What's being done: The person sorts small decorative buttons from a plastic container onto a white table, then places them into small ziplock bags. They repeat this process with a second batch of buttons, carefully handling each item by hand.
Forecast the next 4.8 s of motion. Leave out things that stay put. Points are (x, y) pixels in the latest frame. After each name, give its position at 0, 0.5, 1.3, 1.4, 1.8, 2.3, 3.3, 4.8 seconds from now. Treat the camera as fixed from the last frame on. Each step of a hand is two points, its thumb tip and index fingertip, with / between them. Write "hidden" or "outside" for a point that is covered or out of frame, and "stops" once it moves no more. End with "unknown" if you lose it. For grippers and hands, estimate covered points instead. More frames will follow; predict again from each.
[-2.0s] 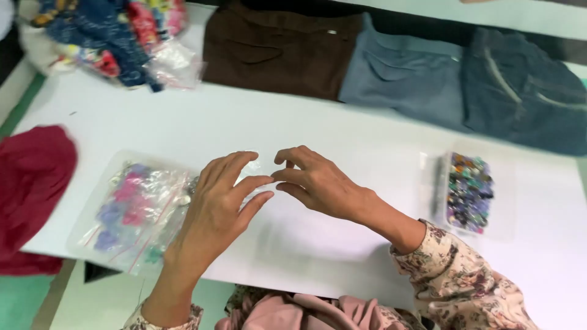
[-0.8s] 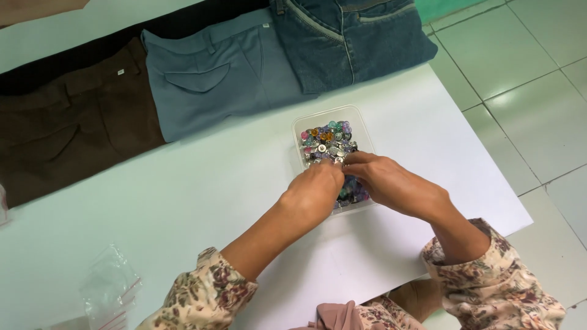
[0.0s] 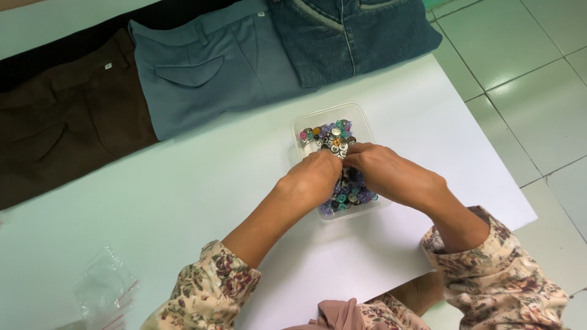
left hand: (320, 180)/(323, 175) (321, 175)/(331, 158) (313, 169)/(316, 167) (313, 168)/(315, 165) (302, 172)/(300, 166) (222, 203)/(216, 202) (324, 164)/(324, 161) (244, 224)/(236, 216)
right hand: (364, 170)/(348, 170) (358, 179)/(346, 160) (348, 167)/(347, 161) (347, 167)/(346, 161) (331, 169)/(330, 163) (243, 193)/(242, 189) (358, 157)/(354, 151) (257, 218)/(255, 210)

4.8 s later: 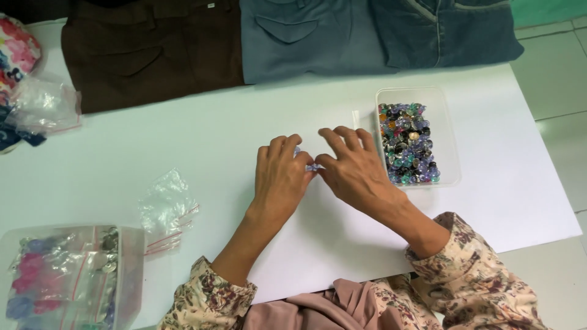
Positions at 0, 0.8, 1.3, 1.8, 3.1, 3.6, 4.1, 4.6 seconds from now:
translucent purple button: (309, 168) (296, 170) (288, 171) stops
translucent purple button: (317, 167) (304, 169) (297, 170) stops
left hand: (310, 174)/(306, 164) (317, 162)/(315, 151) (401, 145)/(401, 146) (396, 147)/(398, 145) (289, 200)/(286, 190) (354, 168)/(355, 160) (395, 157)/(398, 159) (396, 155)/(403, 151)
right hand: (322, 171)/(322, 163) (330, 159)/(330, 147) (421, 156)/(416, 147) (416, 157)/(413, 147) (306, 195)/(303, 188) (375, 163)/(374, 155) (426, 161)/(422, 152) (429, 153)/(429, 148)

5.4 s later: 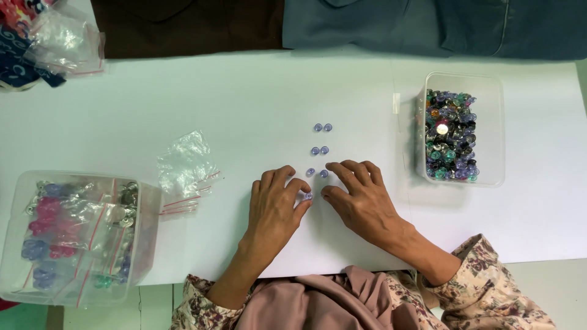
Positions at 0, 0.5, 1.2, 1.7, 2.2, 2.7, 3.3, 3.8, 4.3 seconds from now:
translucent purple button: hidden hidden hidden hidden hidden (349, 112) (323, 107) (315, 111) (315, 111)
translucent purple button: hidden hidden hidden hidden hidden (376, 122) (329, 107) (322, 109) (322, 109)
left hand: (308, 203)/(305, 193) (324, 189)/(319, 176) (425, 160)/(429, 156) (416, 162)/(419, 159) (422, 156)/(431, 152) (340, 117)/(342, 111) (314, 108)/(316, 105) (225, 141)/(223, 135) (195, 197)/(194, 190)
right hand: (328, 194)/(328, 192) (342, 188)/(343, 182) (471, 167)/(471, 159) (462, 167)/(463, 159) (468, 162)/(465, 149) (376, 125)/(377, 117) (335, 112)/(331, 103) (252, 131)/(246, 124) (227, 172)/(228, 169)

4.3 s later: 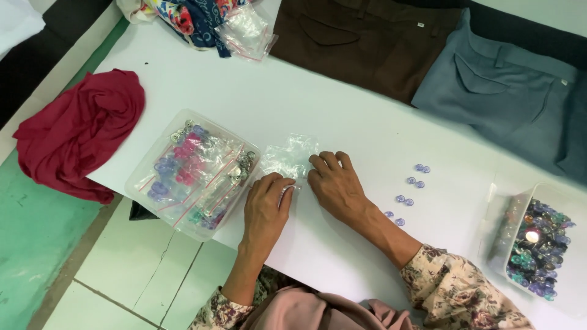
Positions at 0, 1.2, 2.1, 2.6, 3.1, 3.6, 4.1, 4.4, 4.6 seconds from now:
small clear ziplock bag: (283, 171) (381, 171) (401, 161) (394, 165) (390, 159) (394, 161) stops
translucent purple button: (418, 168) (418, 168) (418, 168) (418, 168) (418, 168) (421, 162) (419, 162) (425, 153) (417, 156)
translucent purple button: (427, 170) (427, 170) (427, 170) (427, 170) (427, 170) (428, 164) (430, 159) (432, 154) (423, 157)
left hand: (290, 188)/(292, 182) (376, 176)/(379, 162) (404, 163)/(402, 153) (404, 187)/(409, 149) (402, 179)/(406, 147) (405, 180)/(408, 149) stops
right hand: (315, 180)/(316, 178) (397, 172)/(397, 171) (401, 167)/(407, 166) (397, 175)/(399, 172) (420, 161)/(416, 150) (426, 167)/(422, 161) (424, 165)/(421, 159) (426, 157)/(425, 149) (419, 161)/(417, 151)

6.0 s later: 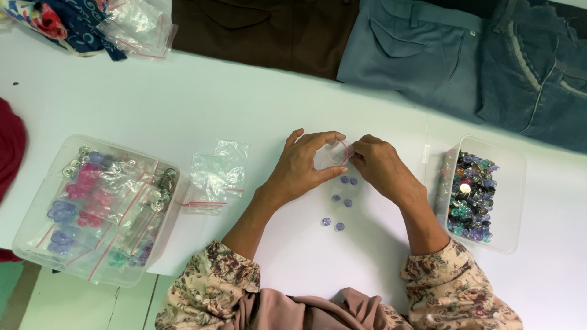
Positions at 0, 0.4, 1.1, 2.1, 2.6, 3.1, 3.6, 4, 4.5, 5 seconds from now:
small clear ziplock bag: (332, 155) (333, 157) (328, 151) (336, 160) (329, 154) (332, 155) (335, 159) (348, 181) (337, 165) (337, 164)
translucent purple button: (345, 179) (345, 179) (345, 178) (353, 155) hidden hidden hidden hidden hidden hidden
translucent purple button: (353, 181) (353, 181) (351, 176) (360, 155) hidden hidden hidden hidden hidden hidden
translucent purple button: (336, 198) (336, 198) (336, 198) (336, 198) (336, 198) (344, 192) (355, 185) (364, 178) hidden hidden
translucent purple button: (348, 203) (348, 203) (348, 203) (348, 203) (348, 203) (354, 196) (362, 189) (369, 182) hidden hidden
left hand: (346, 171)/(343, 138) (348, 174)/(345, 141) (341, 167)/(338, 134) (351, 177)/(347, 143) (343, 170)/(340, 137) (344, 171)/(342, 137) (348, 176)/(345, 142) (362, 203)/(366, 166) (347, 184)/(352, 154) (346, 185)/(348, 148)
right hand: (357, 162)/(352, 154) (358, 153)/(353, 141) (353, 186)/(344, 172) (357, 162)/(353, 149) (356, 190)/(351, 180) (338, 205)/(331, 201) (346, 206)/(342, 202) (366, 187)/(361, 177) (349, 219)/(335, 206) (333, 228)/(326, 225)

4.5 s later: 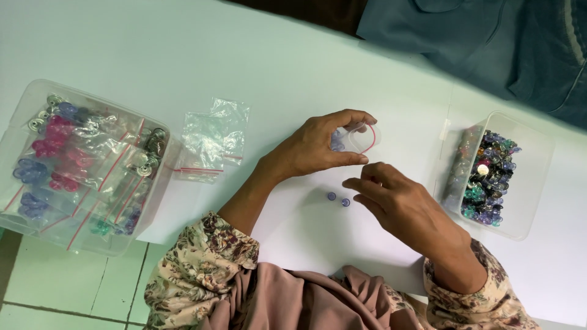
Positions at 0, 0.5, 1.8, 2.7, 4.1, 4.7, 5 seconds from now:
small clear ziplock bag: (354, 138) (354, 137) (359, 137) (371, 122) (378, 131) (376, 119) (384, 117)
left hand: (364, 161)/(372, 127) (363, 161)/(368, 120) (364, 157)/(374, 122) (359, 144)/(366, 116) (361, 134)/(362, 134) (364, 134)/(359, 135) (368, 135)/(364, 133)
right hand: (360, 198)/(346, 184) (340, 206)/(332, 202) (395, 137)/(392, 115) (394, 127)/(386, 109) (364, 141)/(367, 135) (371, 139)/(371, 141) (372, 139)/(371, 141)

